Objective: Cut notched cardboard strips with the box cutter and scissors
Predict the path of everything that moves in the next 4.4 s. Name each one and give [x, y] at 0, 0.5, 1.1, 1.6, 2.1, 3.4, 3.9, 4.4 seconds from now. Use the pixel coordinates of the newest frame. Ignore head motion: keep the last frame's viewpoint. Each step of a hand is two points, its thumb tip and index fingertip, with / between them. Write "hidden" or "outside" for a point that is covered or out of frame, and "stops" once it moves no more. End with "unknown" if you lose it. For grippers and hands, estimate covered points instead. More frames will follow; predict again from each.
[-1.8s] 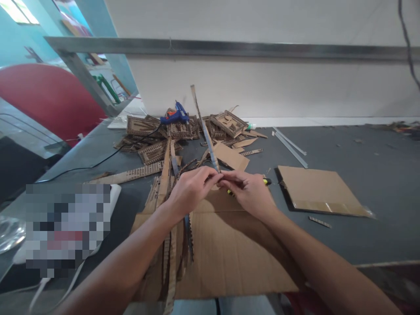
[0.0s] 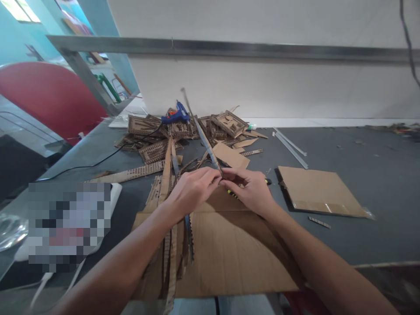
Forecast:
long thin cardboard strip with gray tape: [200, 131] [187, 144] [188, 144] [196, 151] [220, 157] [255, 155] [229, 155] [231, 155]
left hand: [219, 179]/[219, 180] [217, 179]/[219, 181] [221, 179]/[217, 174] [176, 139]/[179, 150] [205, 155]/[202, 159] [218, 171]/[211, 166] [217, 180]/[226, 175] [220, 183]/[233, 175]
right hand: [223, 180]/[218, 173] [226, 177]/[217, 175] [227, 177]/[221, 173] [252, 162]/[251, 162] [256, 159]/[250, 164] [262, 148]/[261, 162] [228, 182]/[230, 177] [224, 186]/[226, 187]

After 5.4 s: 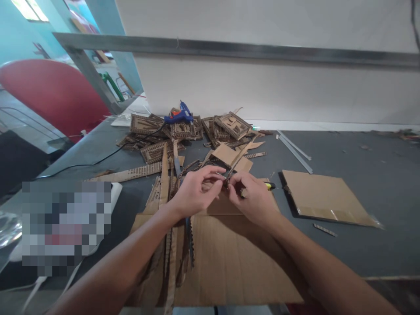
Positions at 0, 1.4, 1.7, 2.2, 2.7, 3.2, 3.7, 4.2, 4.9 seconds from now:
long thin cardboard strip with gray tape: [241, 155] [239, 158] [239, 158] [238, 154] [241, 152] [262, 140] [251, 144] [250, 144] [265, 140]
left hand: [225, 183]/[227, 173] [229, 187]/[227, 198] [228, 189]/[226, 200] [226, 192]/[223, 197] [232, 189]/[228, 193] [232, 192]/[230, 191] [233, 194]/[233, 195] [235, 193]/[234, 197] [241, 190]/[231, 191]
right hand: [231, 186]/[232, 191] [226, 190]/[226, 194] [227, 191]/[228, 196] [227, 190]/[221, 177] [228, 179]/[228, 176] [228, 180]/[232, 177] [230, 182]/[232, 177] [234, 183]/[235, 177] [234, 181]/[238, 175]

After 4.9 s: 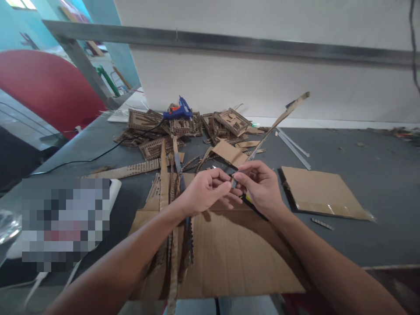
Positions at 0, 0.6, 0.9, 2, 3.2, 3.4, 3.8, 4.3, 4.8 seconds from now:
long thin cardboard strip with gray tape: [266, 136] [261, 139] [273, 139] [247, 149] [270, 143] [266, 145] [258, 155] [245, 153] [235, 146]
left hand: [242, 185]/[232, 186] [239, 180]/[232, 183] [238, 179]/[235, 182] [237, 184]/[235, 184] [223, 179]/[224, 181] [222, 179]/[225, 181] [221, 180]/[224, 181] stops
right hand: [235, 176]/[239, 171] [236, 174]/[240, 169] [235, 174]/[240, 171] [236, 173]/[237, 168] [229, 179]/[242, 174] [225, 183]/[234, 177] [228, 182]/[227, 181] [230, 184]/[228, 187] [233, 183]/[233, 188]

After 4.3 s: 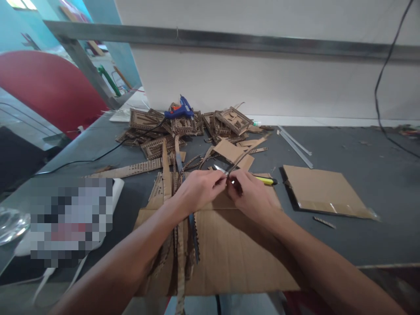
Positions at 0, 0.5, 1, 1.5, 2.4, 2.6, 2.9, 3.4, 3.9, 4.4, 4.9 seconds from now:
long thin cardboard strip with gray tape: [247, 151] [237, 145] [236, 143] [239, 140] [243, 145] [241, 144] [240, 145] [239, 143] [248, 140] [231, 118] [218, 137]
left hand: [223, 181]/[225, 183] [222, 181]/[225, 183] [221, 180]/[225, 183] [226, 181]/[230, 182] [222, 180]/[228, 180] [222, 182]/[231, 178] [224, 182]/[230, 182] [223, 182]/[231, 179] [235, 178]/[230, 173] [233, 178]/[233, 173] [225, 176]/[230, 178]
right hand: [231, 183]/[229, 185] [234, 182]/[235, 186] [231, 178]/[229, 176] [235, 180]/[227, 180] [235, 176]/[231, 176] [235, 177]/[231, 179] [235, 180]/[234, 184] [238, 178]/[239, 183] [232, 179]/[229, 183] [232, 179]/[231, 183] [233, 178]/[232, 185]

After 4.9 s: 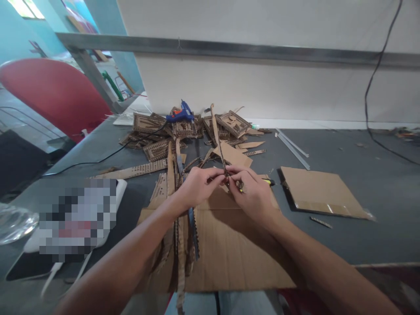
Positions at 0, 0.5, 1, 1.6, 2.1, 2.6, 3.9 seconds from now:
long thin cardboard strip with gray tape: [217, 140] [219, 135] [206, 125] [216, 122] [222, 133] [213, 138] [213, 144]
left hand: [224, 177]/[228, 179] [230, 175]/[227, 172] [228, 175]/[228, 172] [229, 184]/[228, 183] [227, 179]/[227, 177] [226, 185]/[222, 189] [227, 184]/[223, 187]
right hand: [232, 178]/[230, 185] [233, 177]/[230, 181] [231, 179]/[225, 176] [231, 182]/[223, 179] [229, 181]/[223, 182] [229, 184]/[229, 192] [229, 185]/[227, 189]

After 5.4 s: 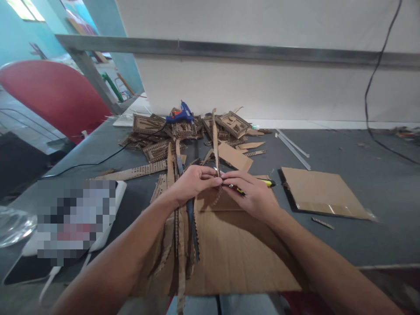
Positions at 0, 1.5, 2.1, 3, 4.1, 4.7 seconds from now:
long thin cardboard strip with gray tape: [216, 149] [204, 147] [214, 150] [215, 149] [211, 149] [220, 156]
left hand: [226, 183]/[225, 182] [228, 186]/[229, 181] [225, 197]/[227, 194] [227, 187]/[230, 182] [228, 183]/[229, 180] [225, 195]/[221, 197]
right hand: [227, 187]/[221, 187] [231, 185]/[226, 189] [230, 189]/[231, 191] [230, 186]/[230, 191] [230, 184]/[226, 185] [230, 190]/[232, 191]

